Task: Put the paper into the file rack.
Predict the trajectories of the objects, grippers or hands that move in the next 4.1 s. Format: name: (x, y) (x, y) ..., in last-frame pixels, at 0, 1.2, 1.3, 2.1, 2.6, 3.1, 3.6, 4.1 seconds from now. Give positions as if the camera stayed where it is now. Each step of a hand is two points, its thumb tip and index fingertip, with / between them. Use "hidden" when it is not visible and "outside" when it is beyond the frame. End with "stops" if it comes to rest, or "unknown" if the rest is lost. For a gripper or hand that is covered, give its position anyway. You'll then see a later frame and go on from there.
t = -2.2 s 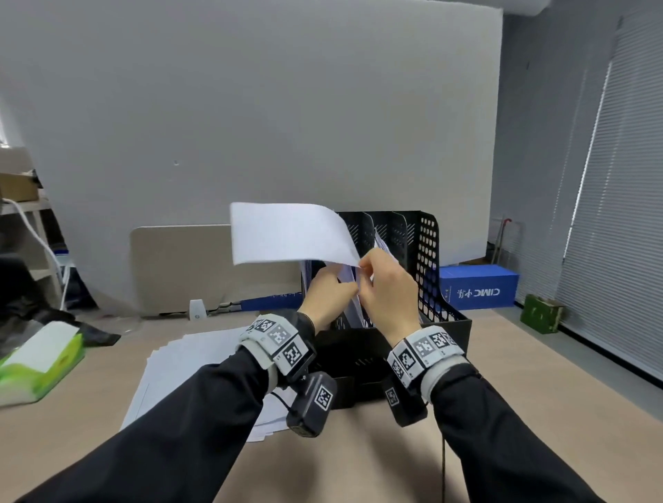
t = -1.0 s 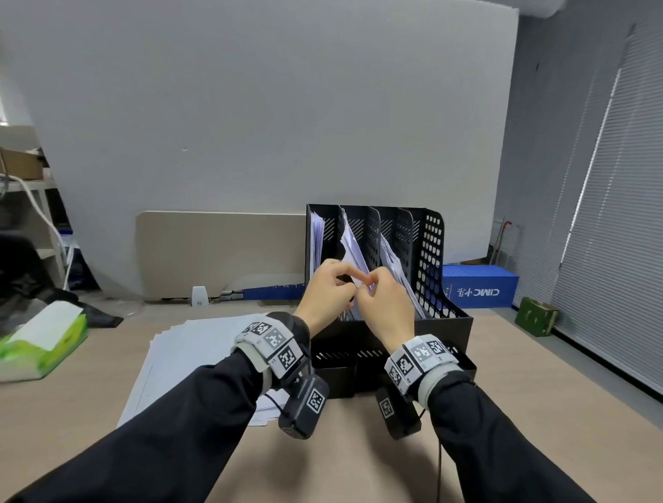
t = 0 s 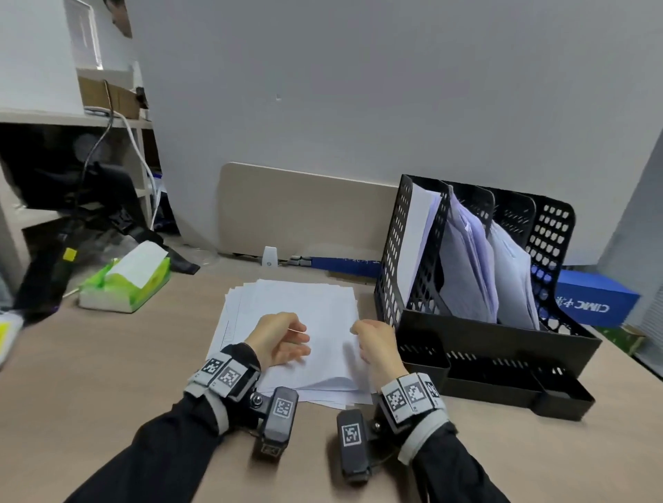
blank white paper sheet: (309, 330) (304, 333) (308, 333) (316, 265) (512, 108) (641, 103) (447, 224) (434, 233)
left hand: (297, 328)/(302, 333) (295, 341)/(299, 335) (295, 341)/(299, 335) (270, 286)/(278, 282) (352, 252)/(372, 271) (440, 288)/(420, 247) (416, 298)/(410, 252) (398, 294)/(408, 259)
right hand: (350, 331)/(356, 337) (354, 339)/(372, 336) (353, 343)/(363, 339) (344, 308)/(346, 304) (480, 215)/(466, 205) (542, 228)/(561, 201) (429, 257)/(424, 268) (428, 285)/(425, 304)

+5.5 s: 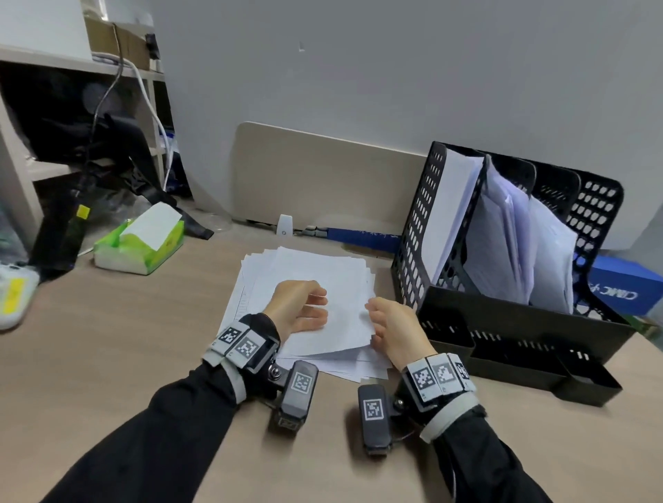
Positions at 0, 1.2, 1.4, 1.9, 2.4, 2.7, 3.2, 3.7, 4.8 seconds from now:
printed form sheet: (323, 301) (321, 287) (295, 277) (304, 286) (316, 295) (316, 296) (355, 204) (339, 195) outside
left hand: (323, 293)/(325, 296) (314, 274)/(315, 280) (268, 276)/(275, 272) (287, 281)/(292, 251) (326, 302)/(329, 299) (326, 300)/(326, 297) (305, 279)/(326, 257) (294, 262)/(314, 240) (506, 280)/(525, 281)
right hand: (368, 309)/(367, 308) (369, 318)/(363, 308) (368, 317)/(373, 313) (367, 322)/(359, 306) (342, 311)/(332, 305) (375, 294)/(368, 284) (386, 267)/(377, 266) (395, 253)/(393, 243) outside

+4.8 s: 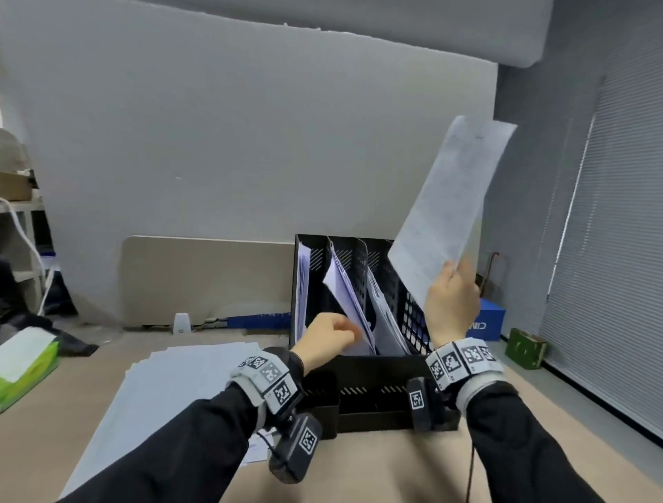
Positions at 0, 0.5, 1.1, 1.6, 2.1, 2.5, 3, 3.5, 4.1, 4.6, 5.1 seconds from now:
printed form sheet: (451, 207) (381, 276) (373, 289) (373, 294) (372, 293) (374, 288) (373, 286) (374, 299) stops
blank white paper sheets: (176, 392) (176, 392) (176, 392) (176, 392) (176, 392) (176, 392) (176, 392) (176, 392) (176, 392) (176, 392) (144, 394)
left hand: (346, 340)/(362, 338) (339, 349)/(351, 350) (342, 347)/(353, 350) (342, 347)/(353, 350) (343, 346)/(352, 351) (343, 346)/(352, 350) (344, 347)/(352, 350) (345, 346)/(353, 350) (261, 352)/(279, 353) (197, 408)/(199, 411) (204, 392)/(203, 409)
right hand: (454, 263)/(449, 264) (403, 319)/(394, 320) (390, 330)/(390, 324) (398, 336)/(397, 336) (392, 343)/(398, 338) (389, 324)/(398, 321) (367, 320)/(380, 324) (372, 315)/(383, 325) (288, 303)/(299, 329) (229, 403)/(236, 406) (245, 402)/(243, 398)

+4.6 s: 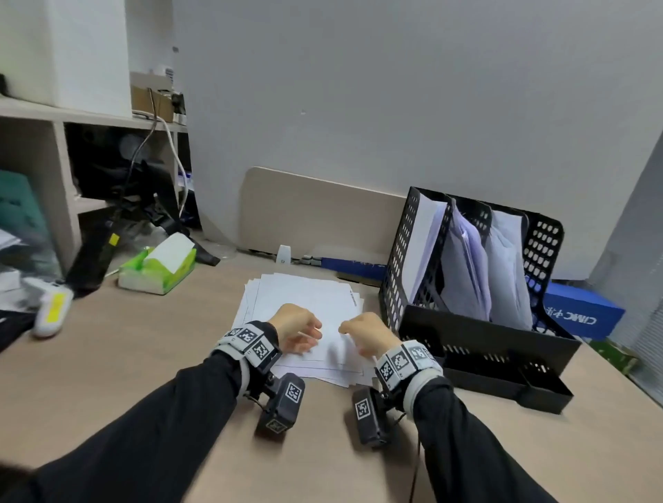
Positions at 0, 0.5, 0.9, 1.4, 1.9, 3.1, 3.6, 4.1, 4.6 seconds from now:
blank white paper sheets: (309, 311) (310, 311) (308, 299) (311, 298) (323, 312) (295, 295) (288, 291) (309, 311) (317, 318)
sheet with printed text: hidden hidden hidden hidden hidden (333, 302) (328, 318) stops
left hand: (315, 328)/(317, 330) (320, 316)/(316, 330) (338, 306)/(333, 331) (341, 309)/(335, 329) (313, 329)/(310, 293) (287, 295)/(289, 294) (283, 291)/(281, 292) (302, 283)/(295, 303) (329, 298)/(329, 325)
right hand: (342, 331)/(348, 334) (352, 334)/(351, 330) (332, 324)/(326, 318) (332, 319)/(326, 324) (346, 338)/(338, 338) (354, 332)/(347, 328) (358, 316)/(361, 302) (353, 316)/(353, 325) (353, 307)/(347, 327)

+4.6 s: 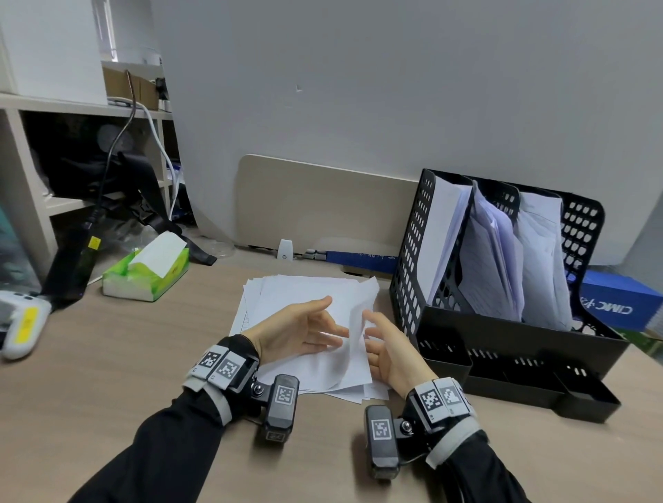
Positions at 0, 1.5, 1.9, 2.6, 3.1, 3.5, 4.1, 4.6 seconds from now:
blank white paper sheets: (321, 327) (353, 260) (356, 268) (369, 253) (570, 128) outside (461, 220) (451, 218)
left hand: (334, 302)/(335, 333) (301, 271)/(300, 264) (295, 262)/(300, 273) (311, 251)/(315, 264) (405, 262)/(431, 258) (451, 295)/(441, 240) (438, 292)/(440, 249) (380, 285)/(402, 289)
right hand: (363, 310)/(356, 331) (372, 306)/(385, 286) (371, 302)/(386, 282) (388, 281)/(388, 273) (589, 178)/(572, 170) (614, 164)/(599, 154) (462, 243)/(467, 256) (440, 238)/(447, 270)

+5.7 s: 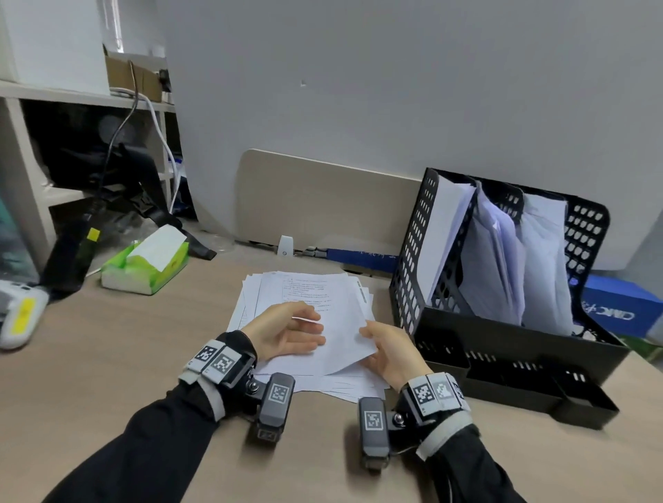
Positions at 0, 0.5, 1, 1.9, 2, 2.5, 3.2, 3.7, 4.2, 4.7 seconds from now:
sheet with printed text: (316, 316) (306, 286) (344, 279) (335, 284) (340, 282) (629, 173) outside (532, 188) (527, 235) hidden
left hand: (316, 314)/(318, 320) (323, 281)/(333, 291) (332, 289)/(360, 316) (281, 290)/(284, 278) (285, 288)/(287, 278) (375, 250)/(389, 271) (503, 277)/(480, 237) (483, 274)/(484, 253) (485, 275)/(490, 225) (414, 275)/(440, 281)
right hand: (361, 337)/(351, 329) (337, 320)/(326, 306) (348, 302)/(344, 292) (364, 313)/(359, 304) (362, 305)/(362, 295) (525, 212)/(535, 203) outside (490, 270)/(484, 266) (491, 299)/(488, 295) (472, 238)/(467, 236)

